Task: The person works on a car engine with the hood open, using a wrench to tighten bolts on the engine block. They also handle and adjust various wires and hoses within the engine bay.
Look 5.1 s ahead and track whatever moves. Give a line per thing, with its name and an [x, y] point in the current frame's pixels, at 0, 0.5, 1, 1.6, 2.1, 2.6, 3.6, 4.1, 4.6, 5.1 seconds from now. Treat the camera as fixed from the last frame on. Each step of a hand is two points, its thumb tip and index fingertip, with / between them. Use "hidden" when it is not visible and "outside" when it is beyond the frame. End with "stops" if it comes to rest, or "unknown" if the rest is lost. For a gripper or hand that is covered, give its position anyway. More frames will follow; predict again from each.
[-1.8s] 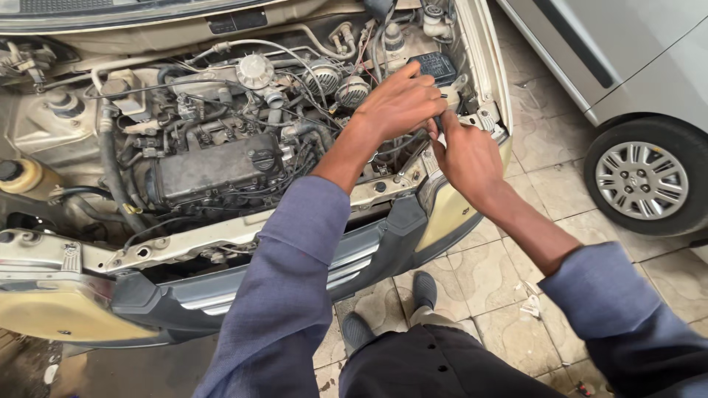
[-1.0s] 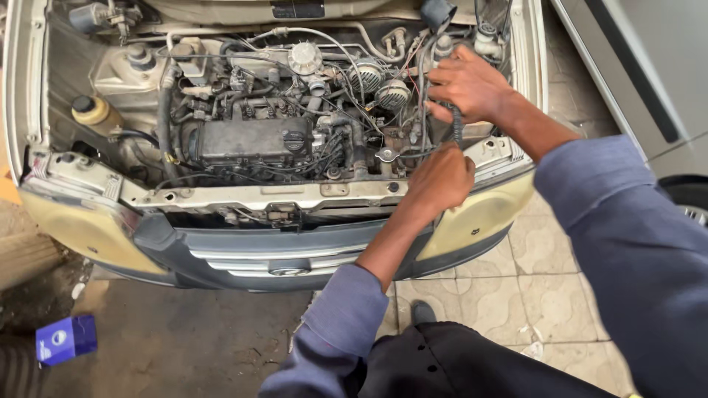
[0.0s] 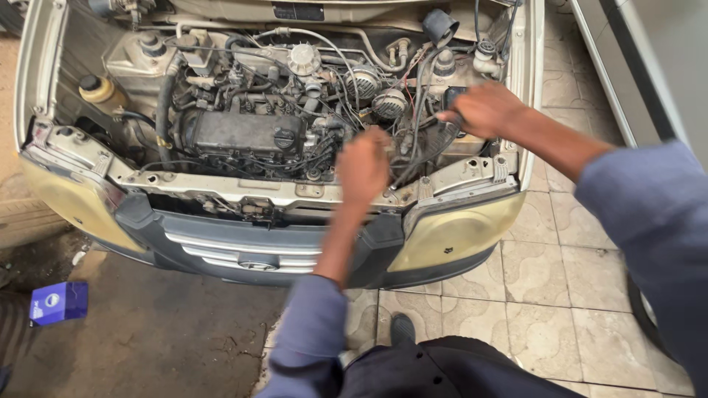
dark metal T-handle socket wrench: [439, 138] [410, 131] [421, 140] [409, 125] [404, 128] [408, 128] [426, 131] [415, 142] [405, 142] [395, 137]
left hand: [384, 146]/[389, 138] [413, 113]/[386, 88] [463, 103]/[460, 69] [447, 63]/[446, 70] [472, 76]/[470, 73] [426, 132]/[407, 130] [430, 170]/[408, 137] [418, 155]/[410, 137] [409, 153]/[404, 133] [377, 146]/[388, 126]
right hand: [451, 125]/[460, 124] [419, 138]/[432, 131] [405, 169]/[414, 166] [398, 141]/[389, 169] [393, 140]/[384, 162] [388, 161]/[375, 179] [432, 142]/[421, 101] [420, 149]/[406, 125] [405, 125]/[395, 121] [403, 143]/[413, 127]

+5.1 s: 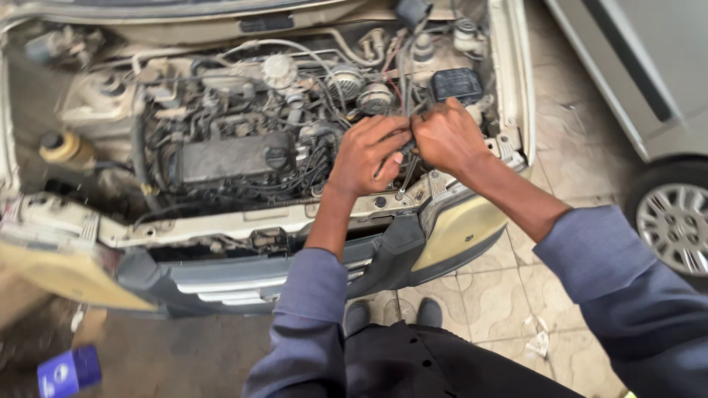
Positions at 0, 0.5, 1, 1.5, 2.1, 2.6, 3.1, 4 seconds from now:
dark metal T-handle socket wrench: [410, 144] [390, 149] [412, 134] [418, 134] [410, 143] [405, 144] [422, 121] [411, 146]
left hand: [399, 160]/[406, 136] [373, 148]/[382, 143] [384, 146]/[387, 133] [404, 134]/[401, 128] [406, 135]/[408, 126] [398, 139]/[405, 128] [406, 114]/[424, 59] [473, 152]/[477, 117]
right hand: [416, 146]/[423, 128] [390, 160]/[414, 145] [411, 149]/[431, 138] [406, 146]/[432, 140] [407, 151]/[410, 167] [432, 214]/[399, 162] [436, 161]/[413, 139] [421, 151]/[408, 139]

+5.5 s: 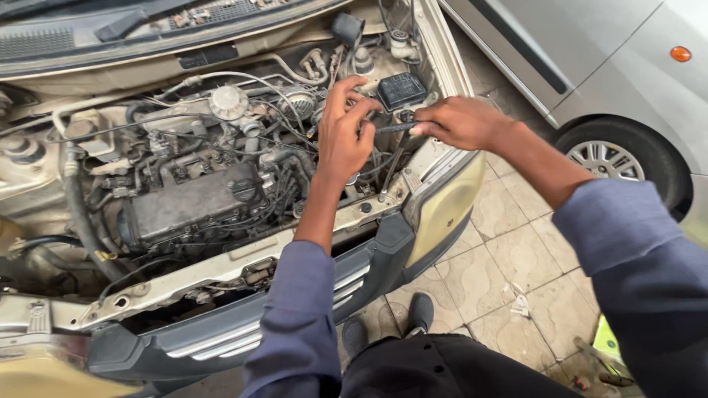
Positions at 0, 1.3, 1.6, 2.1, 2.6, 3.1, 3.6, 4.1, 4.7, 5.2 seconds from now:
dark metal T-handle socket wrench: [395, 127] [406, 143] [386, 131] [391, 123] [412, 140] [412, 143] [405, 137] [390, 130] [374, 121] [398, 131]
left hand: [365, 123]/[377, 109] [501, 124]/[505, 108] [513, 171]/[510, 152] [492, 177]/[493, 164] [490, 178]/[485, 169] [475, 155]/[478, 147] [365, 108]/[370, 82] [469, 128]/[430, 136] [463, 156]/[456, 148] [470, 167]/[478, 155]
right hand: [416, 132]/[429, 129] [383, 155]/[350, 148] [365, 122]/[341, 112] [390, 273]/[378, 273] [415, 140]/[371, 147] [395, 142]/[399, 128] [414, 161]/[425, 162] [361, 136]/[350, 136] [355, 230]/[345, 241] [373, 137]/[359, 127]

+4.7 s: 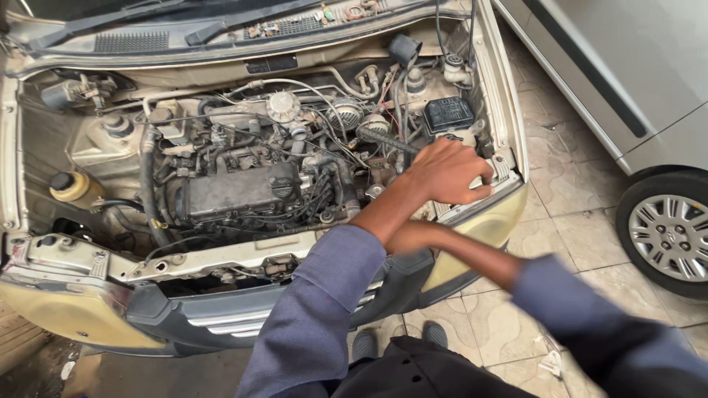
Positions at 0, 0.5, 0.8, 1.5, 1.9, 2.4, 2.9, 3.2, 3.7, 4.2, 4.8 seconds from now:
dark metal T-handle socket wrench: [400, 146] [420, 160] [415, 154] [417, 151] [425, 153] [435, 155] [450, 156] [465, 155] [447, 138] [420, 151] [393, 148]
left hand: [484, 194]/[480, 184] [489, 206]/[501, 195] [484, 210]/[489, 194] [389, 114]/[403, 97] [502, 173]/[488, 158] [513, 205]/[521, 183] [520, 213]/[524, 210] [532, 203]/[549, 204] [479, 185]/[496, 153] [443, 111]/[441, 92] [493, 159]/[479, 141]
right hand: [363, 247]/[353, 255] [391, 163]/[382, 150] [398, 128]/[405, 121] [459, 162]/[467, 187] [384, 188]/[367, 192] [376, 146]/[366, 148] [473, 23]/[382, 55] [395, 157]/[388, 159] [409, 133]/[445, 141] [403, 173]/[390, 191] [395, 264]/[386, 262]

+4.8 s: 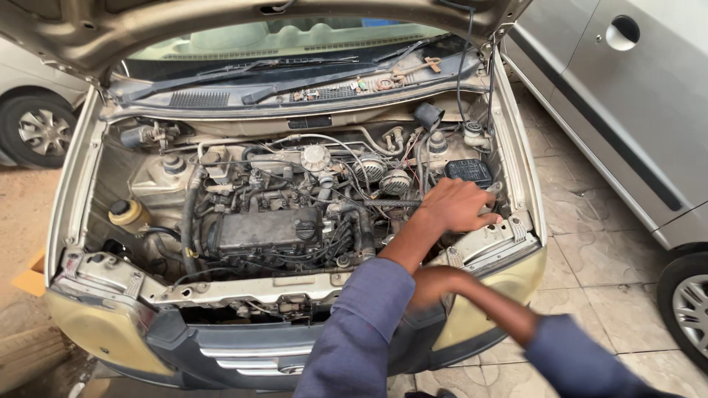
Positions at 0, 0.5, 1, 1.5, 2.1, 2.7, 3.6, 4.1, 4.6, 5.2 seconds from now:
dark metal T-handle socket wrench: [407, 203] [439, 223] [447, 191] [428, 226] [426, 215] [450, 202] [423, 216] [438, 209] [452, 202] [425, 210]
left hand: [499, 222]/[488, 204] [525, 222]/[537, 212] [465, 219]/[491, 210] [473, 193]/[451, 205] [506, 215]/[491, 210] [482, 235]/[519, 220] [502, 237]/[485, 230] [516, 236]/[504, 238] [479, 235]/[496, 227] [504, 221]/[479, 215]
right hand: [400, 315]/[393, 311] [397, 241]/[405, 228] [437, 176]/[468, 198] [388, 235]/[377, 238] [444, 305]/[424, 304] [419, 180]/[451, 188] [377, 207]/[365, 215] [382, 255]/[381, 248] [437, 185]/[453, 202] [384, 182]/[363, 200]

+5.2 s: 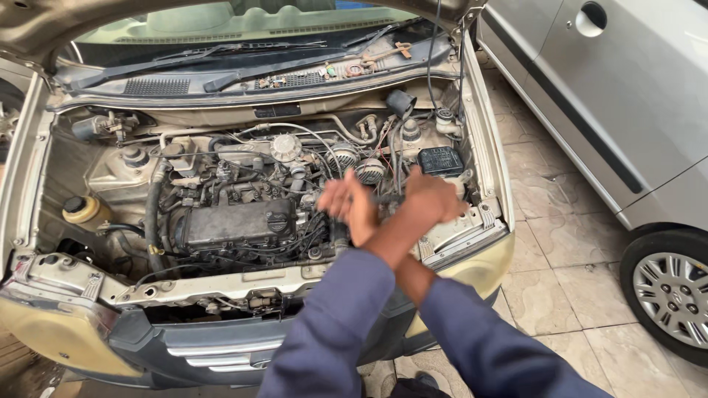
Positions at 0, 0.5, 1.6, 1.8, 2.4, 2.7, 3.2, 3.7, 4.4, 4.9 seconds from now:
dark metal T-handle socket wrench: [393, 199] [389, 184] [404, 219] [403, 194] [369, 193] [404, 201] [408, 220] [385, 203] [396, 202] [397, 222]
left hand: [470, 208]/[447, 203] [451, 221]/[444, 225] [446, 184]/[435, 196] [481, 232]/[454, 221] [451, 214]/[443, 203] [467, 234]/[455, 231] [392, 169]/[397, 155] [478, 231]/[451, 224] [455, 246]/[436, 247] [380, 181]/[374, 150]
right hand: [349, 171]/[329, 190] [385, 331]/[396, 332] [382, 226]/[362, 238] [359, 165]/[332, 177] [374, 297]/[371, 296] [364, 192]/[371, 189] [416, 266]/[424, 283] [343, 238]/[342, 245] [356, 194]/[371, 189] [418, 271]/[441, 279]

